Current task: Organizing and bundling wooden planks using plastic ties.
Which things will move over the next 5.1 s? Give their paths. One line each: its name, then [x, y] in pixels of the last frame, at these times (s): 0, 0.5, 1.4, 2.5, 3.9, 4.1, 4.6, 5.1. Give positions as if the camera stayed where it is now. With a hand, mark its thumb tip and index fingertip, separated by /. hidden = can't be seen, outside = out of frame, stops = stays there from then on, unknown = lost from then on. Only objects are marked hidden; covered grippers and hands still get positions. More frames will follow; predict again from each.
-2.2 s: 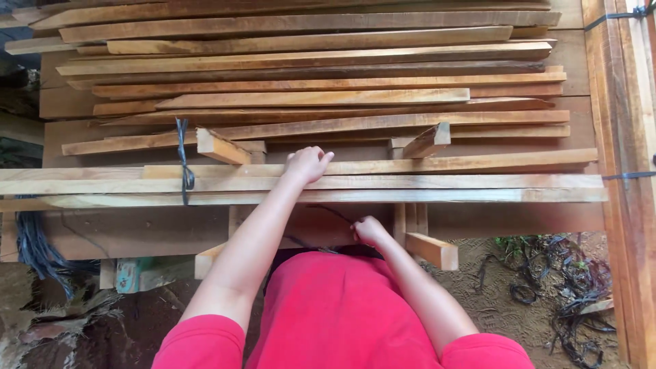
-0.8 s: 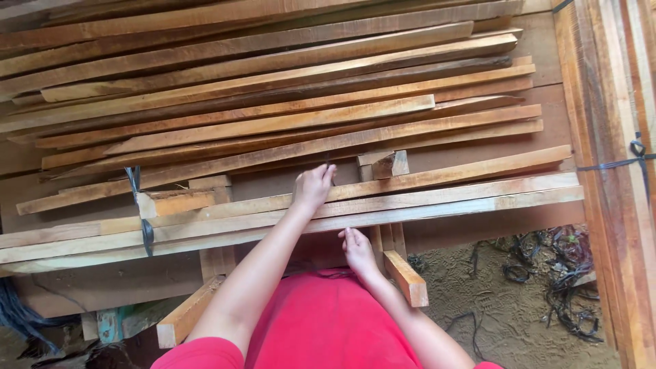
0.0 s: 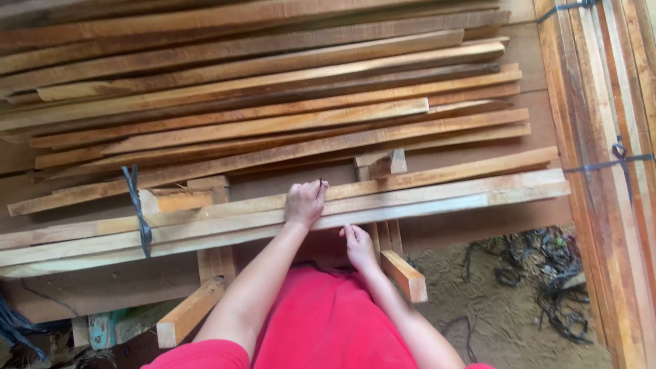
black plastic tie: [322, 182] [327, 244] [329, 260] [342, 200] [345, 210] stops
left hand: [324, 185]/[322, 191] [324, 182]/[318, 194] [323, 176]/[324, 189] [324, 162]/[333, 177] [330, 169]/[318, 170] [328, 169]/[315, 179] [337, 178]/[335, 186] [336, 183]/[336, 185]
right hand: [348, 227]/[341, 237] [363, 235]/[362, 232] [357, 227]/[346, 226] [332, 152]/[322, 154] [337, 181]/[336, 194] [336, 178]/[337, 191] [342, 175]/[339, 182] [342, 189]/[336, 178]

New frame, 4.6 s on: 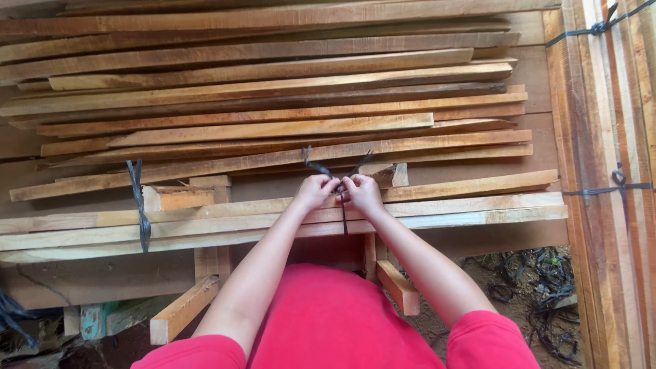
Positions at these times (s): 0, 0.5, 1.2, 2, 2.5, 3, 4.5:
right hand: [343, 179]/[339, 186] [342, 193]/[337, 181] [337, 199]/[345, 200] [348, 198]/[350, 198] [352, 201]/[350, 200] [350, 196]/[354, 201] [343, 213]/[347, 217]

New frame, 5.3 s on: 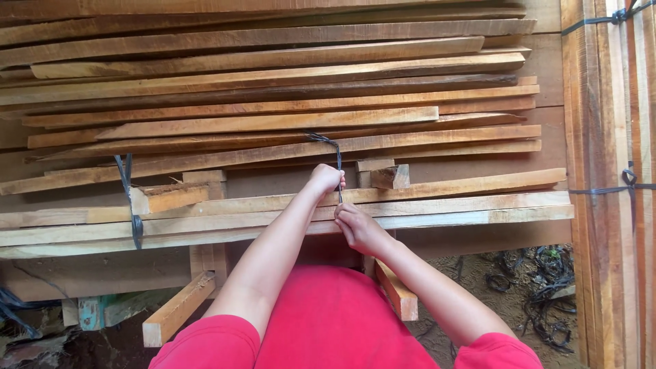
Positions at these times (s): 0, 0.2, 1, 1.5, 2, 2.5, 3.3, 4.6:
black plastic tie: [340, 195] [340, 195] [341, 210] [340, 206] [337, 192] [342, 203] stops
left hand: [341, 173]/[345, 182] [342, 172]/[345, 181] [341, 172]/[343, 181] [338, 171]/[343, 180] [338, 171]/[343, 179] [336, 169]/[339, 173] [337, 162]/[341, 167] [327, 188]/[330, 186]
right hand: [336, 220]/[341, 228] [336, 215]/[341, 224] [335, 204]/[334, 196] [339, 196]/[337, 195] [331, 206]/[333, 207] [340, 179]/[339, 185] stops

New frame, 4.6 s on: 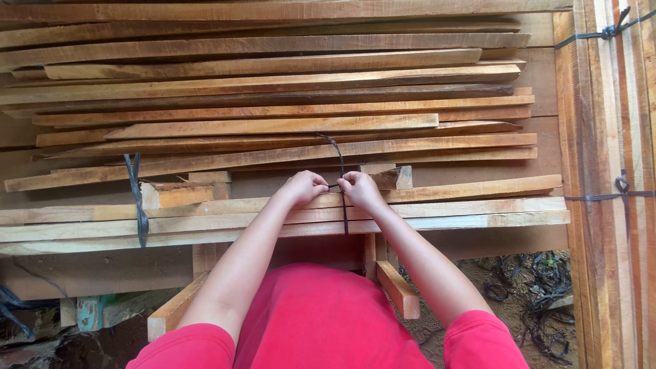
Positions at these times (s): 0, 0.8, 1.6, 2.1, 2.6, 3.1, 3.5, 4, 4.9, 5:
black plastic tie: [343, 205] [342, 207] [342, 207] [342, 206] [342, 205] [340, 196] [341, 200] [341, 200] [338, 192] [338, 192]
left hand: [325, 191]/[328, 190] [338, 188]/[341, 184] [336, 187]/[338, 186] [338, 186]/[339, 184] [341, 175]/[330, 189] [329, 172]/[332, 178] [329, 167]/[331, 174] [329, 164]/[333, 172] stops
right hand: [341, 183]/[340, 186] [342, 181]/[342, 182] [343, 186]/[343, 186] [336, 194]/[344, 193] [343, 184]/[345, 186] [343, 200]/[348, 203] [348, 199]/[348, 202] [346, 197]/[344, 200] [343, 194]/[337, 196] [342, 193]/[335, 192]

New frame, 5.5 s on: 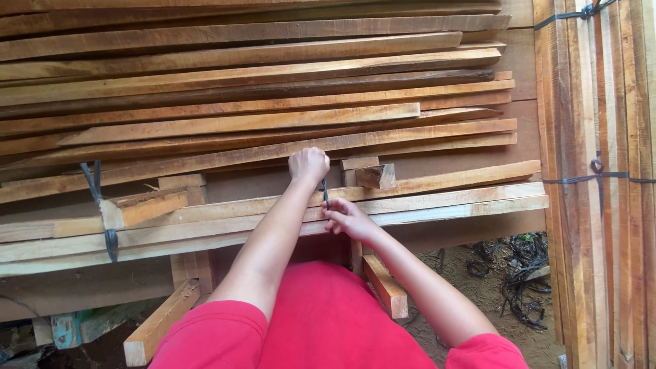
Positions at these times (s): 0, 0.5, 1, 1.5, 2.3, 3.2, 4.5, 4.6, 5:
bundle of pale wooden planks: [256, 220] [256, 220] [250, 219] [249, 224] [239, 247] [243, 260] [235, 253] stops
black plastic tie: [326, 199] [331, 226] stops
left hand: [319, 159]/[321, 164] [248, 187]/[239, 184] [247, 201]/[238, 199] [246, 205]/[240, 203] [250, 261]/[233, 238] [246, 265]/[242, 239] [205, 236]/[227, 254] [214, 234]/[237, 250] [210, 241]/[246, 244]
right hand: [327, 213]/[323, 206] [298, 205]/[301, 188] [270, 217]/[290, 199] [265, 221]/[289, 207] [274, 257]/[288, 217] [287, 269]/[289, 241] [251, 227]/[282, 232] [252, 225]/[284, 232] [260, 225]/[292, 237]

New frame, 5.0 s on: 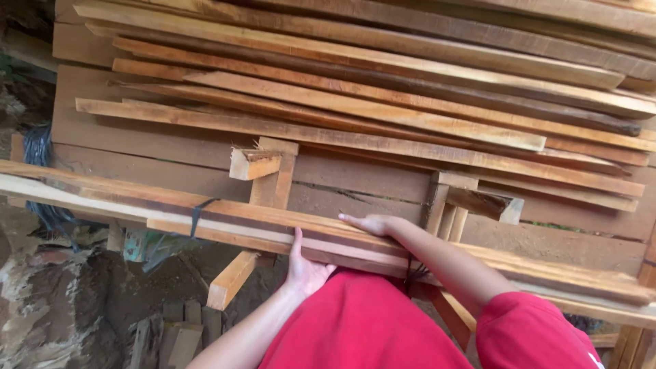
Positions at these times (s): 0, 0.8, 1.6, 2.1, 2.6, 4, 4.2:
bundle of pale wooden planks: [313, 238] [313, 231] [312, 233] [323, 210] [312, 224] [327, 205] [323, 208]
left hand: [296, 223]/[320, 231] [301, 213]/[320, 235] [284, 219]/[300, 221] [274, 213]/[298, 215] [271, 211]/[294, 214] [278, 196]/[289, 197] [276, 203]/[286, 201]
right hand: [339, 216]/[360, 234] [368, 258]/[370, 228] [349, 262]/[354, 222] [351, 230]/[362, 196] [334, 233]/[352, 207] [374, 209]/[393, 201] [374, 208]/[390, 201]

